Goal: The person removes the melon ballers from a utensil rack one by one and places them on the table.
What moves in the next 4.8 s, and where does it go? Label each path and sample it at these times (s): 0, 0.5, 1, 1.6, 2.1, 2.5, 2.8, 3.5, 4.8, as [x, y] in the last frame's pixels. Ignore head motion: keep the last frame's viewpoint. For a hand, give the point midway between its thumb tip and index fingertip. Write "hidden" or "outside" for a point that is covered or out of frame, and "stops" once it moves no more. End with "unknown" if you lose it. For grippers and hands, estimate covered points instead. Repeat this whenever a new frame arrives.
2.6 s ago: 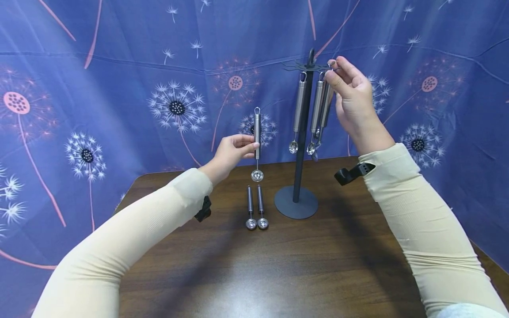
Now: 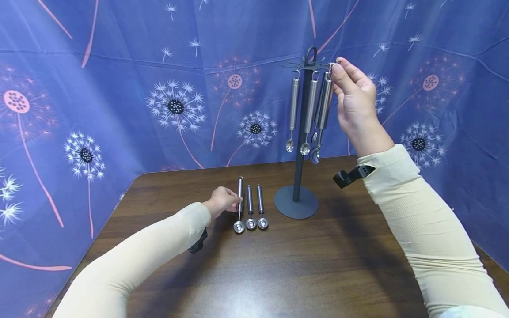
left hand: [245, 202] [243, 204] [243, 203] [244, 203] [244, 203] [244, 203] [243, 203] [240, 202] [257, 182]

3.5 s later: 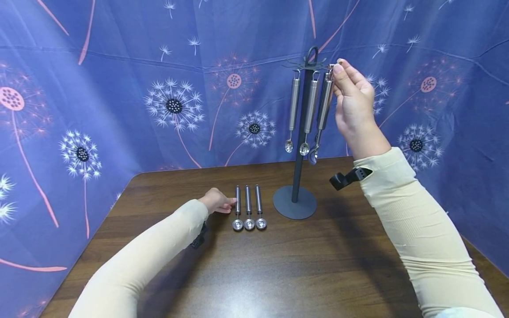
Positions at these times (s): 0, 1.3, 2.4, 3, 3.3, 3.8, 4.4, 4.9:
steel melon baller with oval scoop: [293, 111] [293, 111] [293, 111] [290, 110] [287, 110] [281, 107] [263, 120] [243, 136]
left hand: [238, 202] [256, 183] [285, 112] [292, 110] [290, 111] [285, 108] [267, 118] [246, 135]

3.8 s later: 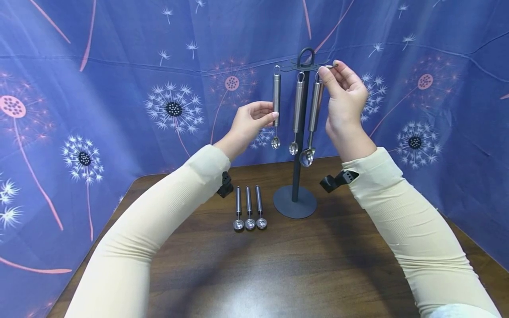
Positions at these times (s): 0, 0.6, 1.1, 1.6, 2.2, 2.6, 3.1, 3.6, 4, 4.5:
steel melon baller with oval scoop: [276, 108] [259, 120] [240, 136] [234, 152] [228, 157] [226, 161] [226, 165] [225, 171] [225, 183] [226, 201]
left hand: [282, 109] [264, 119] [244, 135] [237, 150] [231, 156] [230, 159] [229, 164] [229, 169] [228, 181] [230, 200]

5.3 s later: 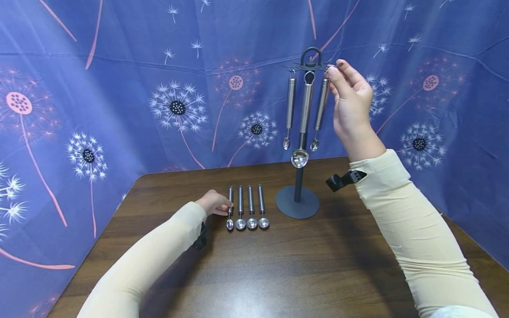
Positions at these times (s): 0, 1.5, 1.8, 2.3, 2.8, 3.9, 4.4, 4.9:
left hand: [232, 204] [234, 206] [233, 206] [232, 207] [232, 206] [236, 167] [257, 143] [288, 120]

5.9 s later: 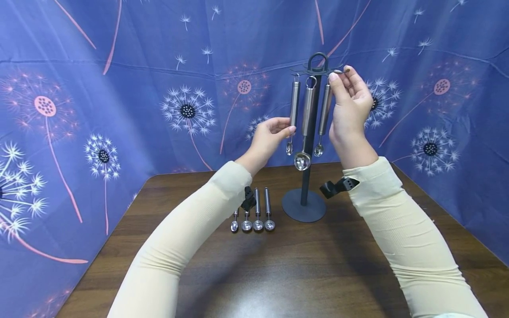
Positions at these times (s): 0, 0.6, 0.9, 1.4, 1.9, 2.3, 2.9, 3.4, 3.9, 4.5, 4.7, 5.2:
steel melon baller with small oval scoop: [293, 115] [292, 113] [288, 111] [276, 118] [254, 134] [241, 145] [230, 169] [223, 186] [222, 200] [224, 210] stops
left hand: [300, 124] [299, 122] [296, 121] [285, 127] [262, 140] [248, 151] [235, 174] [228, 190] [227, 203] [228, 213] stops

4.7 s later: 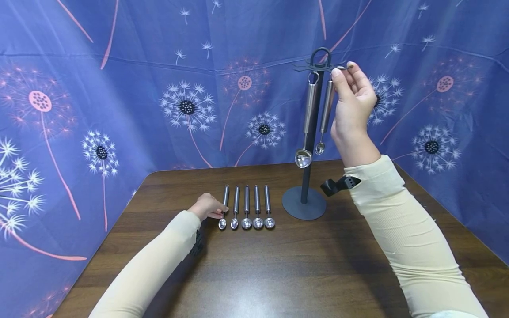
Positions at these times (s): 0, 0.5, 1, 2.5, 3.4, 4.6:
steel melon baller with small oval scoop: [225, 207] [226, 209] [224, 210] [225, 211] [223, 222] [223, 222]
left hand: [228, 210] [228, 210] [229, 210] [228, 211] [224, 203] [287, 138]

